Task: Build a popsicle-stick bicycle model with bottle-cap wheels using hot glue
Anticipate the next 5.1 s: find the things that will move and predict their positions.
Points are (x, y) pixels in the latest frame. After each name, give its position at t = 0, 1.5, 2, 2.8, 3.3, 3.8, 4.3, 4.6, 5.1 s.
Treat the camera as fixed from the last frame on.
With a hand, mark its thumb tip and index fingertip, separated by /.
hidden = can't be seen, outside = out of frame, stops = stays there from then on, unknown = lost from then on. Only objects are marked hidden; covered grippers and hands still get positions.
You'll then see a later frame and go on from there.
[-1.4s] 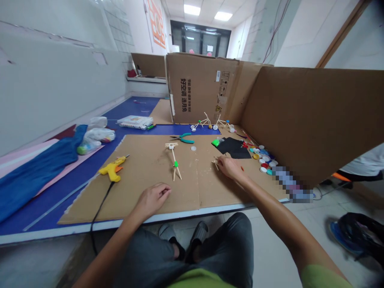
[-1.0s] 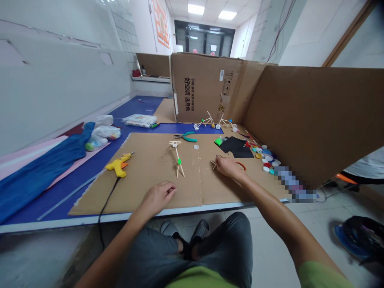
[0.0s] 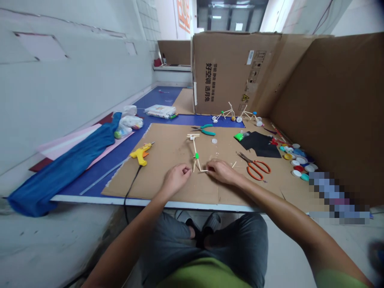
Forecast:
thin wooden stick: (205, 170) (198, 167) (198, 167) (199, 167) (198, 175) stops
right hand: (208, 171)/(207, 173) (201, 169)/(201, 169) (203, 169)/(202, 169) (204, 168)/(203, 168) (201, 176)/(200, 177) (208, 173)/(203, 169) (209, 172)/(203, 167) (210, 171)/(205, 170) (206, 173)/(204, 176)

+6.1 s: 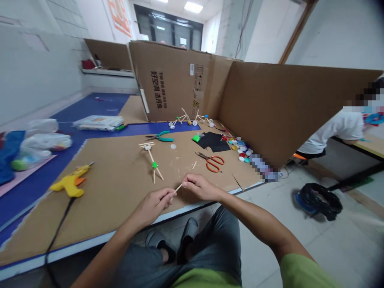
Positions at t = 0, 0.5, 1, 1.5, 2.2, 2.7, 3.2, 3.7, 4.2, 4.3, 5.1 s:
thin wooden stick: (178, 188) (174, 188) (163, 189) (144, 184) (125, 176) stops
translucent white bottle cap: (173, 146) (173, 146) (173, 146) (173, 146) (169, 144) (173, 166) (164, 183) (171, 183) (181, 182) (182, 181) (188, 182)
white bottle cap: hidden hidden (242, 158) hidden hidden (171, 168) (164, 187) (170, 185) (179, 183) (180, 183) (184, 184)
left hand: (172, 193)/(173, 201) (172, 194)/(172, 194) (162, 195)/(162, 195) (140, 190)/(142, 192) (121, 180)/(121, 182) (128, 184)/(128, 176) (164, 189)/(167, 182) (169, 188)/(171, 183) (180, 186)/(181, 180) (181, 186)/(182, 180) (184, 186)/(187, 180)
right hand: (181, 184)/(185, 188) (237, 167)/(236, 168) (242, 159)/(242, 158) (224, 154)/(223, 150) (171, 147)/(166, 145) (172, 172)/(170, 163) (164, 191)/(165, 182) (169, 190)/(170, 183) (183, 179)/(182, 178) (186, 175)/(184, 177) (185, 187)/(188, 177)

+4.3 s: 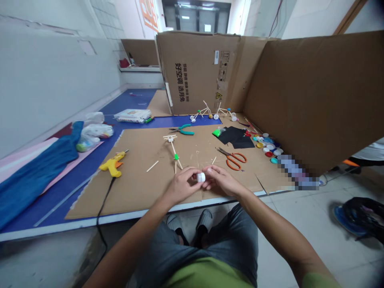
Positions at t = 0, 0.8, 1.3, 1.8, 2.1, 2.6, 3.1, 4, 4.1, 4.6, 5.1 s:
translucent white bottle cap: (202, 177) (207, 178) (203, 176) (199, 177) (194, 176) (185, 179) (190, 178) (260, 150) (257, 148) (241, 140) (241, 140)
white bottle cap: (200, 178) (204, 179) (200, 177) (196, 178) (193, 177) (183, 180) (187, 181) hidden hidden hidden (169, 187)
white bottle cap: hidden hidden hidden hidden (202, 171) (189, 177) (195, 177) hidden hidden hidden hidden
left hand: (201, 181)/(202, 175) (204, 181)/(207, 176) (201, 179)/(202, 174) (197, 181)/(199, 175) (194, 181)/(195, 173) (186, 185)/(185, 176) (189, 184)/(189, 178) (204, 187)/(206, 179) (203, 187)/(205, 178) (183, 190)/(186, 185) (170, 191)/(171, 186)
right hand: (206, 171)/(204, 172) (205, 183)/(208, 172) (258, 154)/(259, 153) (259, 147)/(262, 145) (207, 173)/(203, 166) (190, 182)/(189, 175) (190, 181)/(192, 177) (256, 151)/(259, 147) (244, 153)/(247, 148) (176, 179)/(175, 176) (232, 157)/(233, 155)

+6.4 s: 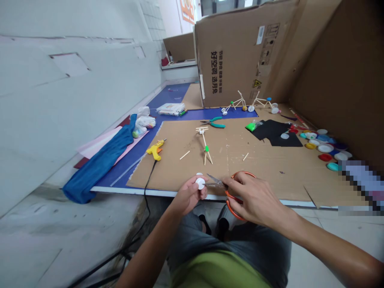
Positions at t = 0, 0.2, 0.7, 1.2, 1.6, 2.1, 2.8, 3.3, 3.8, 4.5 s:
white bottle cap: (200, 183) (204, 183) (202, 178) (202, 180) (202, 181) (200, 177) (201, 176) (199, 175) (200, 177) (201, 179)
orange-handled scissors: (229, 187) (232, 187) (231, 185) (230, 185) (228, 182) (225, 191) (223, 187) (227, 179) stops
left hand: (199, 183)/(205, 181) (201, 178)/(209, 181) (201, 168)/(206, 178) (205, 171)/(206, 180) (204, 173)/(204, 181) (194, 175)/(199, 179) (195, 174)/(198, 175) (195, 173)/(199, 172) (202, 180)/(200, 175) (203, 181)/(201, 179)
right hand: (232, 195)/(223, 185) (233, 192)/(227, 183) (231, 192)/(227, 184) (230, 192)/(226, 184) (233, 190)/(226, 183) (225, 196)/(223, 191) (222, 190)/(222, 186) (227, 184)/(227, 179) stops

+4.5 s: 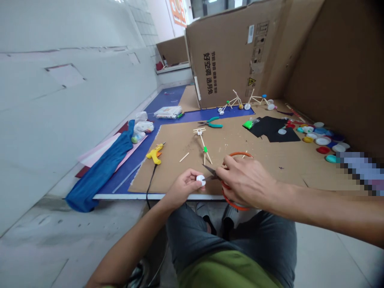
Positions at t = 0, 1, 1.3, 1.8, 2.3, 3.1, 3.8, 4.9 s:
orange-handled scissors: (226, 178) (224, 176) (228, 188) (225, 172) (225, 173) (228, 188) (227, 185) (226, 183)
left hand: (203, 181)/(201, 179) (204, 177)/(204, 187) (206, 190)/(206, 185) (204, 177)/(207, 177) (205, 176)/(206, 186) (206, 190)/(207, 183) (205, 185)/(203, 178) (203, 185)/(199, 177)
right hand: (225, 181)/(224, 177) (226, 182)/(225, 180) (228, 192)/(226, 183) (227, 177)/(226, 175) (228, 178)/(226, 178) (228, 191)/(227, 184) (227, 189)/(226, 181) (226, 185)/(225, 177)

